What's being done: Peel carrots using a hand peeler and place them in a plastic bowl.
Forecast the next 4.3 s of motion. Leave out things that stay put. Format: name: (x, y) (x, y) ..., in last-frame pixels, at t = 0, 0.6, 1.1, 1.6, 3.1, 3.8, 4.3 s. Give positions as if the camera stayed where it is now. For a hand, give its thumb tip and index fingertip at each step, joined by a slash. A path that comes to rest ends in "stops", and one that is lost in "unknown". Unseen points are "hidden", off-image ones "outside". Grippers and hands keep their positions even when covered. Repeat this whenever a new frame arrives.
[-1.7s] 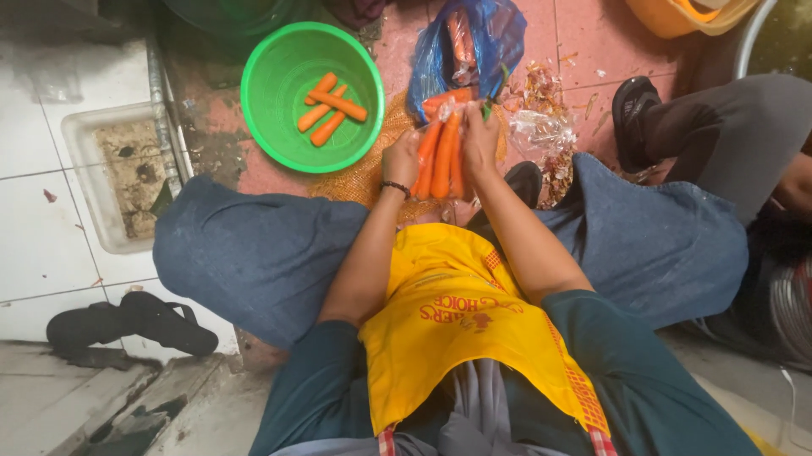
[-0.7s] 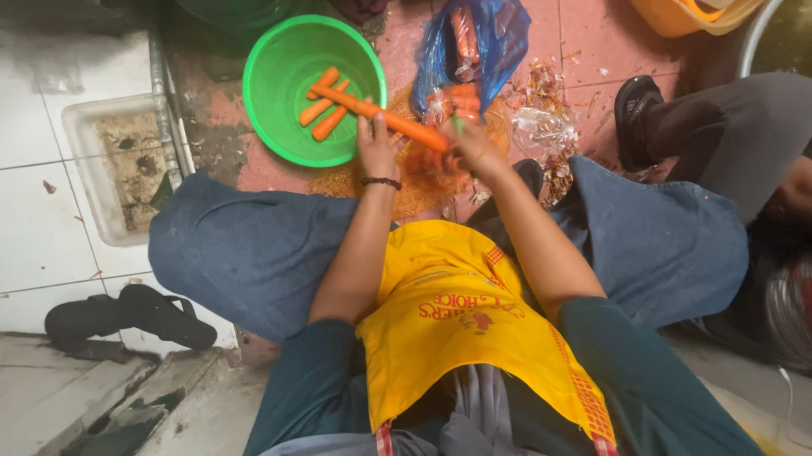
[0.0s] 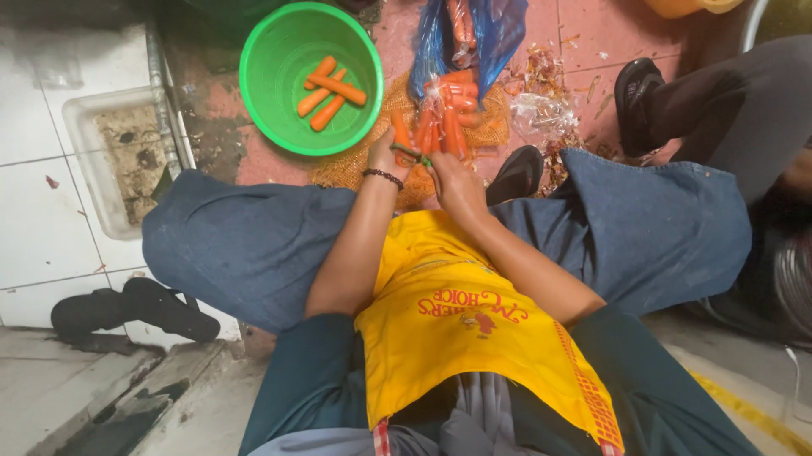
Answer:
long carrot: (401, 137) (417, 145) (404, 173) (400, 179) (415, 135) (404, 143) (386, 122)
green-handled peeler: (417, 157) (464, 124) (426, 176) (440, 155) (495, 104) (446, 46) outside
left hand: (390, 125)/(406, 127) (406, 133)/(424, 135) (396, 172)/(408, 164) (395, 173)/(402, 159) (429, 150)/(421, 134) (407, 147)/(406, 133) (407, 143)/(396, 139)
right hand: (430, 169)/(430, 159) (466, 138)/(469, 133) (441, 177)/(445, 169) (438, 169)/(441, 166) (493, 118)/(491, 105) (448, 66)/(453, 56) outside

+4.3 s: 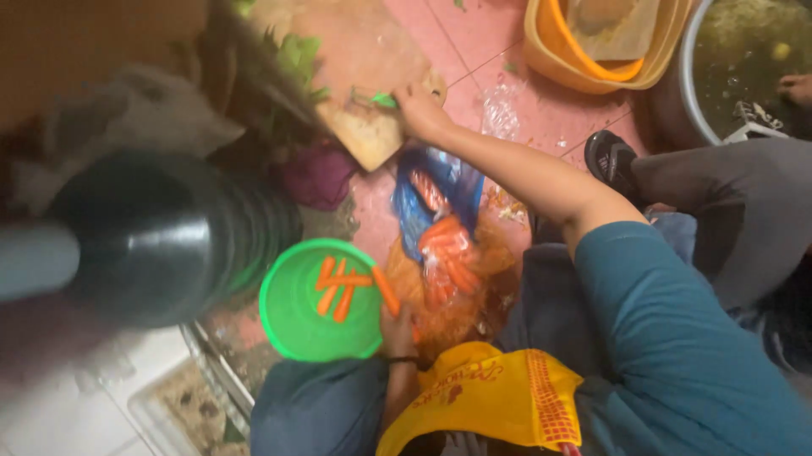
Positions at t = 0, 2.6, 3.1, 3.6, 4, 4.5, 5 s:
long carrot: (387, 293) hidden hidden (137, 236) (183, 282) (326, 320) (356, 319)
green-handled peeler: (379, 100) hidden hidden hidden hidden (307, 321) (307, 321)
pink-handled peeler: hidden hidden hidden hidden (362, 122) (341, 178) (365, 332)

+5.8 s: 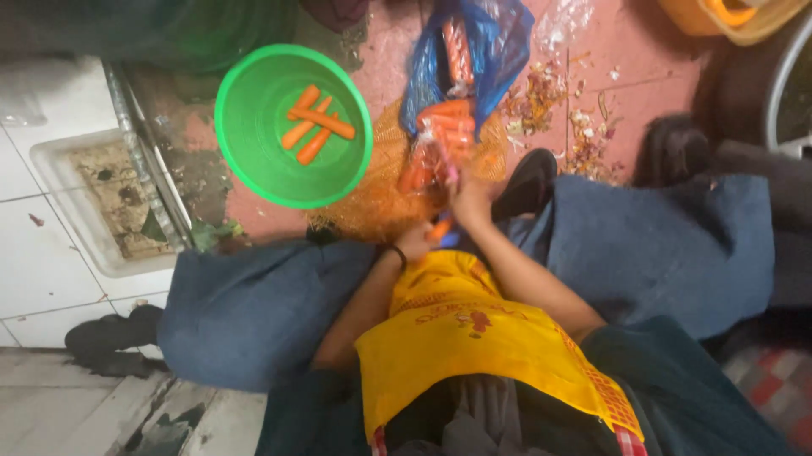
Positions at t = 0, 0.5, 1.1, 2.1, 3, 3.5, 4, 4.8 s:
long carrot: (440, 229) (421, 212) (391, 186) (397, 211) stops
pink-handled peeler: (447, 167) (423, 162) (396, 201) (436, 170) (404, 216) (439, 171) (417, 194) (404, 208)
left hand: (436, 236)/(433, 237) (434, 231)/(438, 213) (396, 207)/(400, 196) (388, 224)/(396, 207) (394, 217)/(398, 207) (393, 219)/(398, 207) (391, 213)/(395, 204) (383, 213)/(394, 206)
right hand: (453, 177)/(461, 170) (432, 174)/(433, 162) (413, 210)/(417, 201) (435, 198)/(439, 195) (430, 208)/(433, 203) (440, 196)/(444, 192) (434, 201)/(439, 197) (428, 205)/(431, 199)

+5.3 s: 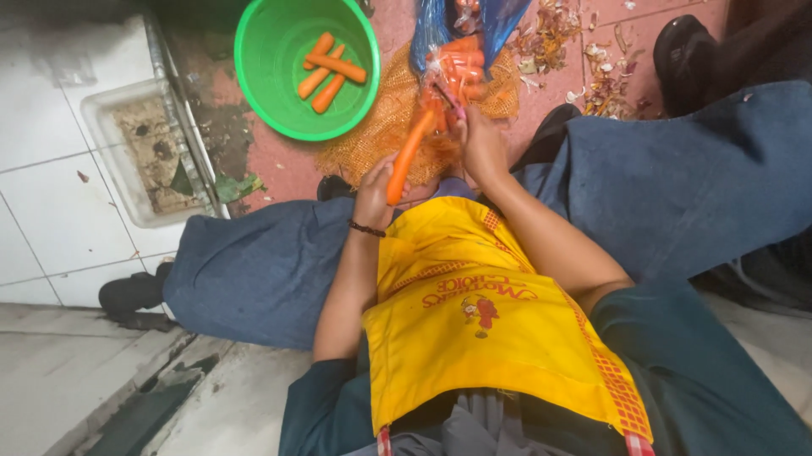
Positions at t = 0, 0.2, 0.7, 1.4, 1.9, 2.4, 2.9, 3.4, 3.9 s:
long carrot: (407, 157) (402, 150) (409, 152) (408, 154) (399, 148) (399, 149) (407, 157) (402, 180) (401, 141)
pink-handled peeler: (452, 104) (408, 158) (455, 104) (458, 104) (424, 141) (423, 141) (469, 102) (418, 164) (439, 125)
left hand: (387, 163)/(399, 152) (387, 161)/(399, 153) (391, 164)/(400, 151) (390, 165)/(398, 152) (383, 160)/(396, 149) (382, 158)/(394, 152) (390, 163)/(402, 161) (401, 163)/(380, 156) (402, 160)/(404, 149)
right hand: (450, 130)/(454, 124) (436, 152)/(439, 144) (451, 136)/(456, 132) (450, 135)/(454, 130) (440, 142)/(441, 134) (442, 141)/(446, 137) (457, 126)/(461, 115) (419, 176)/(421, 142) (432, 142)/(436, 126)

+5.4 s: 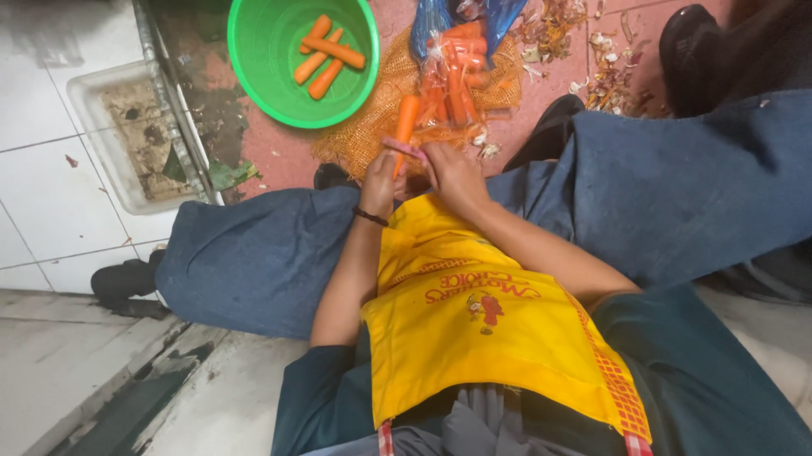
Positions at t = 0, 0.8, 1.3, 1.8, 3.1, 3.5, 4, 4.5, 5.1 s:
long carrot: (405, 133) (400, 130) (397, 134) (399, 132) (395, 132) (421, 153) (395, 140) (416, 137) (404, 145)
pink-handled peeler: (411, 152) (433, 100) (419, 120) (421, 128) (408, 140) (454, 87) (408, 136) (448, 97) (431, 118)
left hand: (393, 152)/(402, 157) (383, 148)/(401, 150) (386, 149)/(398, 152) (381, 147)/(398, 140) (377, 146)/(392, 160) (402, 157)/(418, 156) (388, 154)/(396, 140) (398, 157)/(404, 141) (392, 155)/(401, 144)
right hand: (435, 144)/(437, 134) (444, 123)/(447, 114) (441, 121)/(444, 111) (434, 133)/(439, 128) (434, 134)/(437, 126) (447, 101)/(450, 95) (432, 146)/(434, 137) (453, 121)/(458, 117) (446, 131)/(450, 128)

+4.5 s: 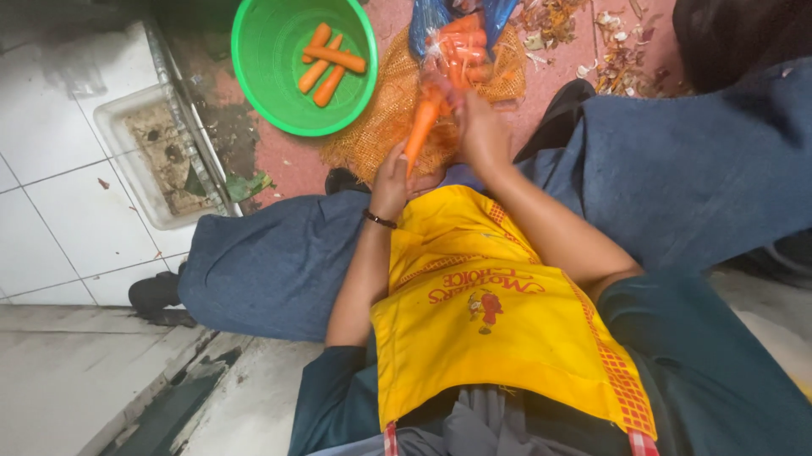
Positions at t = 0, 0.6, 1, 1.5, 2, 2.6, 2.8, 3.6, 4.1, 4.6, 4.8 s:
long carrot: (420, 134) (408, 143) (415, 139) (399, 141) (400, 137) (412, 138) (402, 148) (411, 141) (427, 150) (406, 139) (403, 144)
pink-handled peeler: (448, 92) (431, 115) (455, 93) (419, 135) (412, 148) (437, 97) (429, 113) (443, 97) (446, 92) (442, 96) (427, 121)
left hand: (402, 156)/(408, 139) (397, 154)/(405, 143) (397, 154)/(410, 142) (392, 151)/(406, 150) (390, 151)/(401, 137) (396, 155)/(406, 141) (392, 155)/(406, 145) (393, 153)/(408, 140) (416, 158)/(423, 156) (407, 152)/(398, 132) (407, 150)/(396, 130)
right hand: (455, 116)/(459, 111) (447, 127)/(451, 124) (456, 112)/(461, 110) (440, 137)/(445, 131) (437, 144)/(439, 135) (448, 115)/(454, 108) (443, 127)/(450, 120) (449, 116)/(458, 110) (429, 117)/(437, 106) (444, 115)/(450, 112) (439, 126)/(445, 119)

